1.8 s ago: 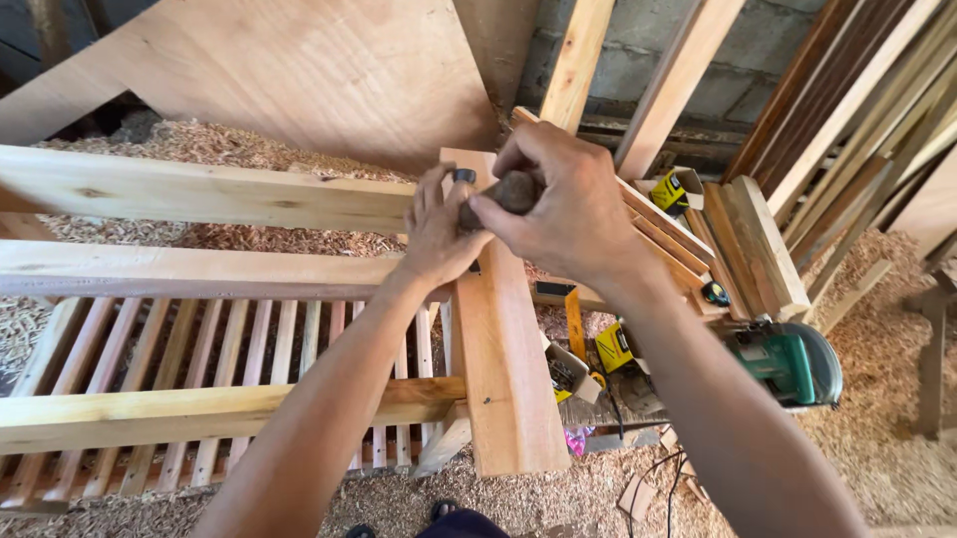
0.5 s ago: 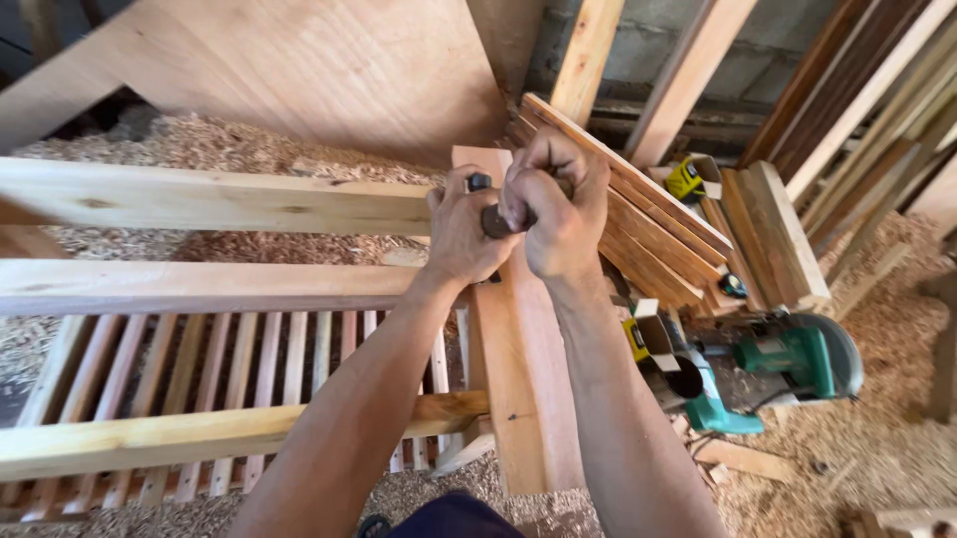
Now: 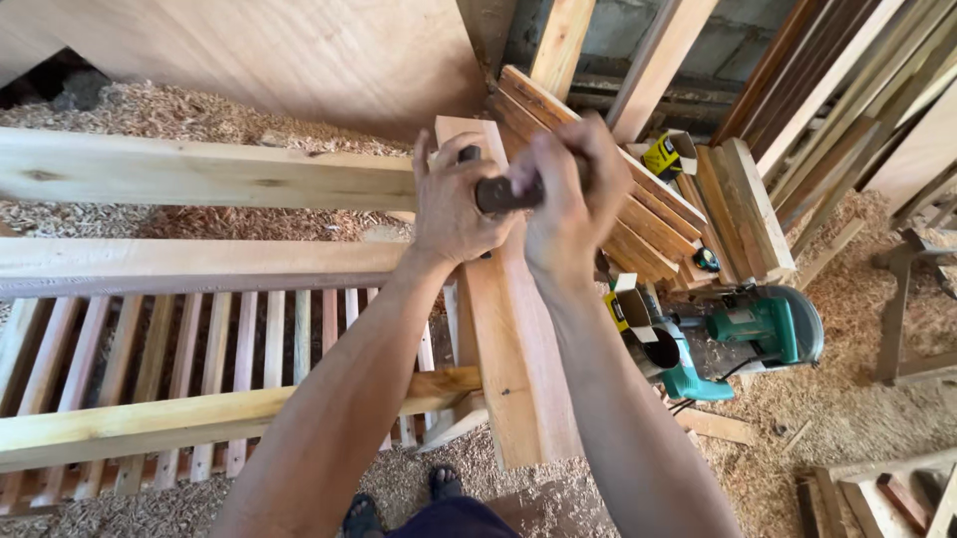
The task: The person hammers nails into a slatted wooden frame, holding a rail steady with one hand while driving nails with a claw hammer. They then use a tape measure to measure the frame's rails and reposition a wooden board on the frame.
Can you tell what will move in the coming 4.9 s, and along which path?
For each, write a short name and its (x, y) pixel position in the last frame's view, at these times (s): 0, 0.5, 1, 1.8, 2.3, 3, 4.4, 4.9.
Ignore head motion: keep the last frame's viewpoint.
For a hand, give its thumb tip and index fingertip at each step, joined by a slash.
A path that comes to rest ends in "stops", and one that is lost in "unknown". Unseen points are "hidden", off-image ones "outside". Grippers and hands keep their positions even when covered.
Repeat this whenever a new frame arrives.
claw hammer with dark wooden handle: (493, 191) (499, 187) (520, 147) (527, 65) (477, 126) (491, 136) (564, 234) (559, 296)
short wide wooden board with nails: (508, 302) (508, 302) (508, 302) (508, 302) (508, 302) (508, 302) (497, 262) (528, 268)
left hand: (517, 205)/(499, 199) (533, 229)/(525, 229) (518, 191)/(509, 159) (423, 182)/(383, 140) (410, 191)/(358, 147) (461, 175)/(371, 149) (439, 168)/(445, 179) (512, 144)/(560, 198)
right hand: (547, 165)/(542, 177) (526, 67)/(589, 43) (509, 131)/(586, 97) (528, 53)/(572, 22) (467, 33)/(489, 15) (482, 53)/(490, 54) (490, 165)/(516, 176) (543, 183)/(532, 236)

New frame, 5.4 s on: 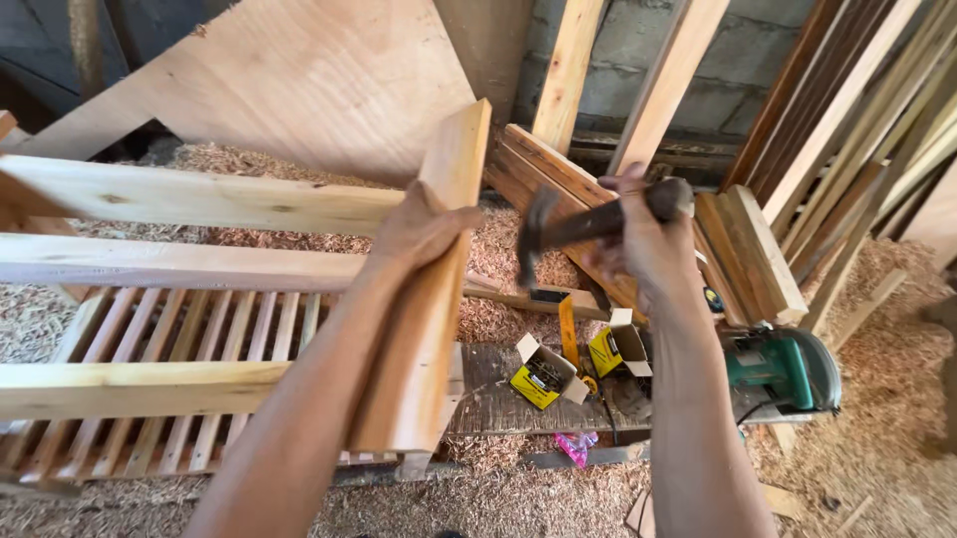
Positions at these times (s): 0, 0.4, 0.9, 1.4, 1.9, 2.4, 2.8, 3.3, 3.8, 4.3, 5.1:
claw hammer with dark wooden handle: (591, 224) (533, 191) (464, 180) (475, 174) (423, 199) (429, 195) (436, 196) (505, 184) (441, 181) (425, 227) (454, 324)
short wide wooden board with nails: (426, 284) (381, 297) (367, 303) (343, 308) (344, 327) (356, 327) (353, 325) (367, 243) (381, 258) (380, 255) (380, 250)
left hand: (484, 217)/(427, 189) (420, 247)/(351, 201) (408, 252)/(338, 210) (391, 253)/(334, 217) (392, 285)/(333, 225) (394, 274)/(335, 222) (398, 282)/(335, 220) (371, 177)/(351, 153) (369, 200)/(335, 184) (367, 195)/(337, 184) (368, 190)/(339, 179)
right hand: (631, 168)/(603, 189) (552, 223)/(549, 199) (452, 226)/(469, 172) (459, 200)/(474, 170) (419, 215)/(420, 165) (431, 214)/(427, 160) (432, 213)/(432, 163) (501, 214)/(520, 145) (438, 226)/(453, 160) (432, 253)/(433, 196) (468, 363)/(465, 297)

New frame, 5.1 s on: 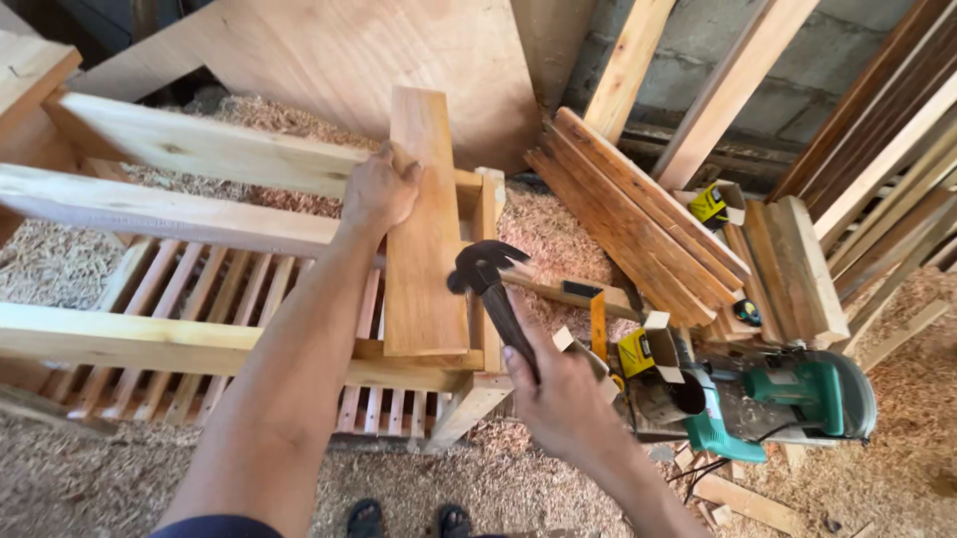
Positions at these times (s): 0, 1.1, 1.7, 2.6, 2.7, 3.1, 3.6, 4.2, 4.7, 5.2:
claw hammer with dark wooden handle: (502, 314) (575, 317) (577, 357) (582, 346) (584, 348) (589, 350) (560, 273) (513, 240) (498, 233) (498, 233)
short wide wooden board with nails: (425, 227) (495, 244) (516, 291) (518, 278) (519, 280) (520, 280) (509, 284) stops
left hand: (417, 164)/(387, 148) (475, 200)/(491, 188) (482, 215)/(456, 155) (497, 222)/(484, 179) (495, 225)/(483, 182) (488, 236)/(477, 187) (479, 197)/(451, 152) (437, 190)/(417, 157) (592, 265)/(604, 210) (644, 364)/(640, 297)
right hand: (514, 355)/(516, 288) (555, 312)/(562, 316) (538, 358)/(565, 356) (550, 357)/(568, 336) (550, 356)/(569, 333) (559, 355)/(577, 337) (548, 269)/(557, 267) (507, 251)/(535, 227) (603, 285)/(603, 259) (619, 340)/(618, 332)

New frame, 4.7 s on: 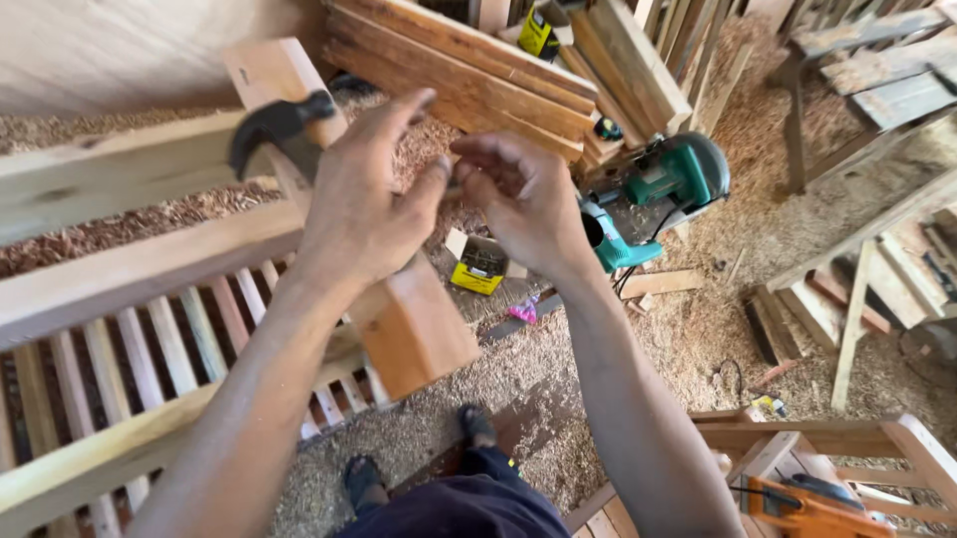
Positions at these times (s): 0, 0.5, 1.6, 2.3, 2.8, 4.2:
claw hammer with dark wooden handle: (302, 152) (302, 152) (302, 152) (302, 152) (302, 152) (368, 159)
yellow and black tape measure: hidden (526, 253) (541, 164) (311, 133) (435, 168) (482, 150)
left hand: (444, 165)/(427, 95) (539, 236)/(509, 171) (516, 163)/(498, 164) outside outside (298, 178)/(312, 142)
right hand: (467, 179)/(454, 151) (514, 214)/(510, 206) (529, 177)/(520, 143) (315, 151)/(309, 117) (423, 167)/(437, 168) (439, 130)/(441, 134)

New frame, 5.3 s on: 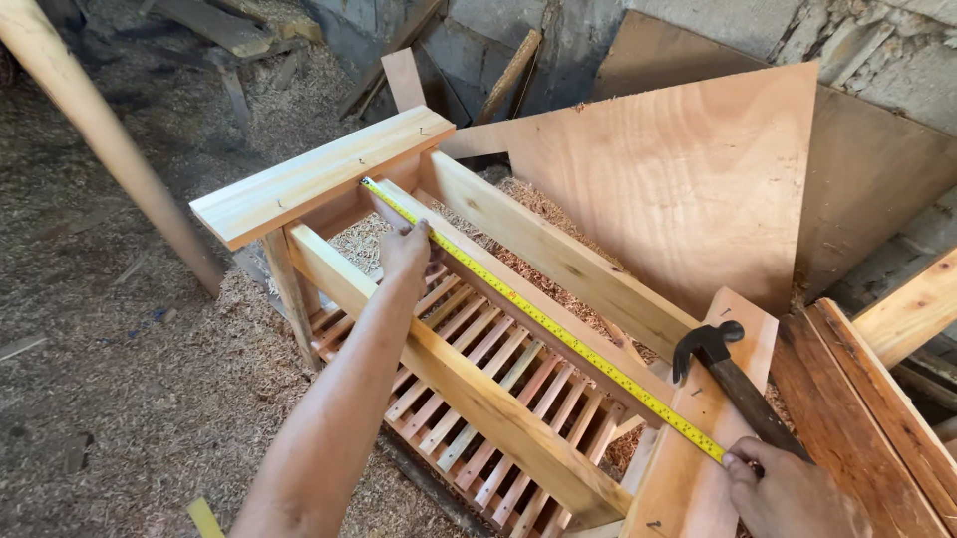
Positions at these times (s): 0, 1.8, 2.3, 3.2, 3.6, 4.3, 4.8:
yellow and black tape measure: (752, 471) (731, 471) (750, 473) (732, 475) (735, 481) (733, 469) (733, 473)
left hand: (425, 216)/(435, 227) (508, 322)/(509, 319) (665, 459)/(649, 418) (641, 457)/(629, 435) (642, 459)/(629, 434) (645, 468)/(634, 435) (648, 461)/(634, 421)
right hand: (735, 468)/(736, 469) (715, 454)/(713, 463) (732, 466)/(734, 458) (714, 458)/(709, 465) (717, 462)/(712, 471) (714, 451)/(706, 464) (713, 452)/(703, 452)

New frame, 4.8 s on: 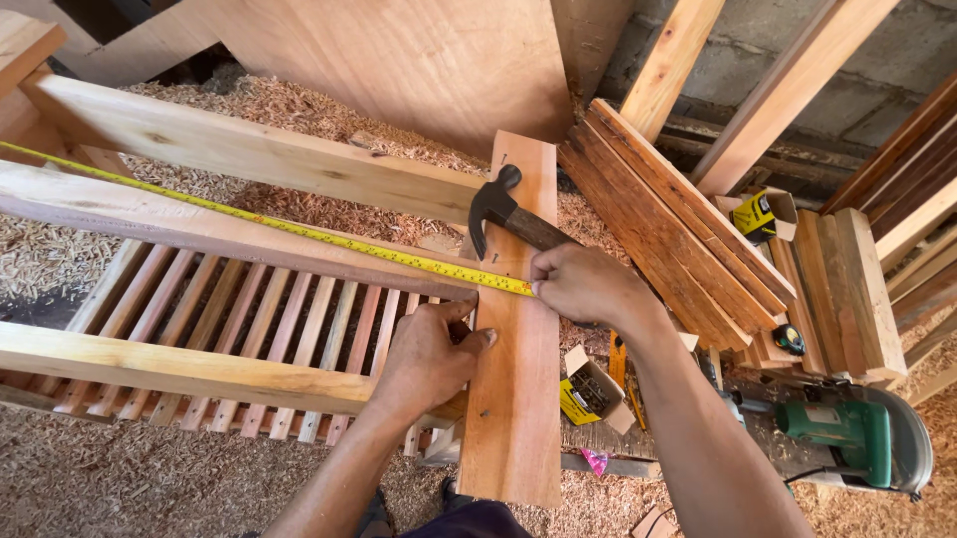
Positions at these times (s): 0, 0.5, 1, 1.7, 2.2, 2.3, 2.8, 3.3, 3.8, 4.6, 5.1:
yellow and black tape measure: (565, 299) (607, 305) (605, 303) (602, 305) (561, 304) (559, 304) (563, 307) (562, 304) (564, 302) (583, 312) (604, 306)
left hand: (491, 334)/(470, 301) (511, 329)/(493, 306) (519, 327)/(505, 306) (514, 327)/(496, 306) (483, 336)/(476, 317) (484, 335)/(477, 313) (486, 336)/(480, 315) (487, 340)/(482, 326) (488, 341)/(476, 316) (496, 336)/(494, 320) (510, 331)/(495, 313)
right hand: (544, 290)/(538, 293) (563, 284)/(568, 286) (574, 282)/(579, 284) (561, 282)/(568, 287) (538, 296)/(542, 299) (540, 297)/(541, 303) (540, 298)/(536, 298) (539, 298)/(537, 297) (543, 297)/(539, 298) (547, 289)/(550, 291) (556, 284)/(560, 287)

